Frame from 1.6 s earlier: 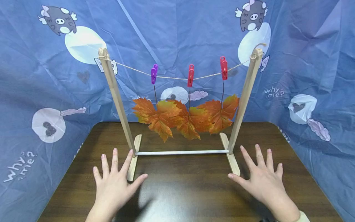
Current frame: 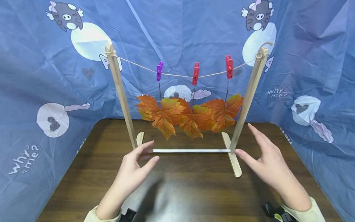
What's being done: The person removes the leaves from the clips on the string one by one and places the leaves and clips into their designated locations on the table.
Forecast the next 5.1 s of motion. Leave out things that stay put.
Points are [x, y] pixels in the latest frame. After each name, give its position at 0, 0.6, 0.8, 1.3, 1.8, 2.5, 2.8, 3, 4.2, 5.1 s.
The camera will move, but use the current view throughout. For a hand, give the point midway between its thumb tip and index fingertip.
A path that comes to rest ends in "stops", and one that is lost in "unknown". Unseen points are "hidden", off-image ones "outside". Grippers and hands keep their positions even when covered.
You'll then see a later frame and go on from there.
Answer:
left hand: [156, 148] [170, 140] [176, 137] [191, 127] [202, 115] [213, 101] [217, 96] [219, 94] [227, 88] [226, 91]
right hand: [237, 136] [239, 123] [240, 118] [239, 103] [241, 89] [238, 69] [233, 61] [230, 59] [221, 63] [222, 63]

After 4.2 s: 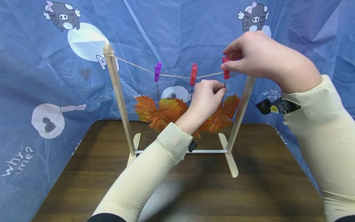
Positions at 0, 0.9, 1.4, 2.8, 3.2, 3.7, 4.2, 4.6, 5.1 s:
red clothespin: [226, 70] [228, 71] [230, 63] [246, 58] [246, 71] [241, 91] [238, 106] [233, 118] [227, 129]
orange maple leaf: [224, 113] [224, 114] [225, 118] [231, 148] [228, 154] [221, 160] [213, 168] [208, 171] [192, 176]
left hand: [223, 89] [222, 92] [222, 94] [227, 119] [223, 124] [217, 132] [209, 140] [203, 144] [192, 147]
right hand: [218, 64] [219, 65] [224, 54] [241, 55] [242, 70] [237, 93] [234, 108] [229, 119] [225, 130]

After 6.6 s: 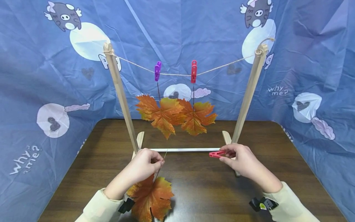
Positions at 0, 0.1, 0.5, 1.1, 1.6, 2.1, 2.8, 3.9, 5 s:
red clothespin: [218, 154] [218, 155] [218, 159] [219, 161] [218, 161] stops
orange maple leaf: [152, 197] [152, 197] [151, 201] [153, 202] [154, 204] [155, 206] [156, 205] [148, 202] [148, 202]
left hand: [162, 161] [161, 162] [162, 166] [162, 169] [164, 172] [167, 174] [168, 174] [169, 161] [171, 149]
right hand: [216, 153] [216, 154] [216, 158] [218, 161] [217, 161] [217, 162] [217, 163] [218, 155] [224, 139]

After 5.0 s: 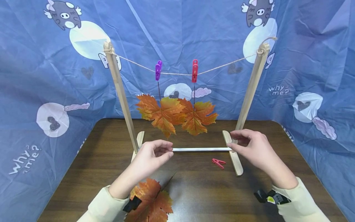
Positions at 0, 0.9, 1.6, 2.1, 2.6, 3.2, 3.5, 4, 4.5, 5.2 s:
left hand: [172, 148] [175, 134] [179, 120] [182, 110] [184, 101] [187, 92] [189, 90] [192, 90] [195, 92] [195, 94]
right hand: [225, 138] [219, 120] [215, 102] [210, 89] [206, 76] [199, 68] [196, 64] [191, 65] [189, 70] [191, 66]

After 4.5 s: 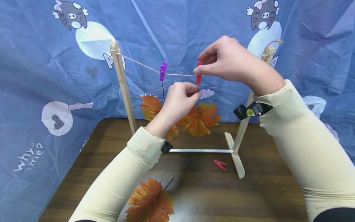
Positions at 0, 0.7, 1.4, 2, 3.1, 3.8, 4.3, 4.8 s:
red clothespin: [199, 74] [200, 75] [205, 63] [210, 61] [220, 94] [222, 114] [222, 120] [221, 127]
orange maple leaf: [199, 118] [200, 122] [202, 130] [203, 135] [200, 153] [198, 163] [194, 170] [190, 170]
left hand: [198, 94] [198, 95] [200, 99] [203, 108] [200, 122] [198, 131] [194, 138] [189, 142]
right hand: [194, 71] [195, 67] [202, 55] [209, 54] [216, 93] [217, 114] [217, 121] [218, 127]

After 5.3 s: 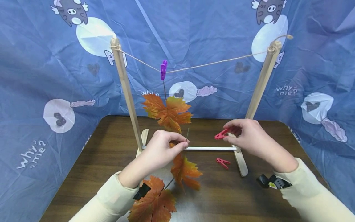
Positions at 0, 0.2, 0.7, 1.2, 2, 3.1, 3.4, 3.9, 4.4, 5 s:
red clothespin: [223, 134] [223, 137] [218, 144] [216, 152] [218, 165] [220, 170] stops
orange maple leaf: [186, 171] [182, 173] [172, 179] [161, 190] [154, 195] [153, 199] stops
left hand: [186, 142] [184, 143] [175, 147] [170, 154] [163, 161] [161, 169] [161, 171] [161, 168] [163, 156] [160, 146]
right hand: [219, 133] [218, 135] [218, 144] [216, 152] [219, 165] [223, 171] [223, 172] [219, 168] [215, 157] [214, 145]

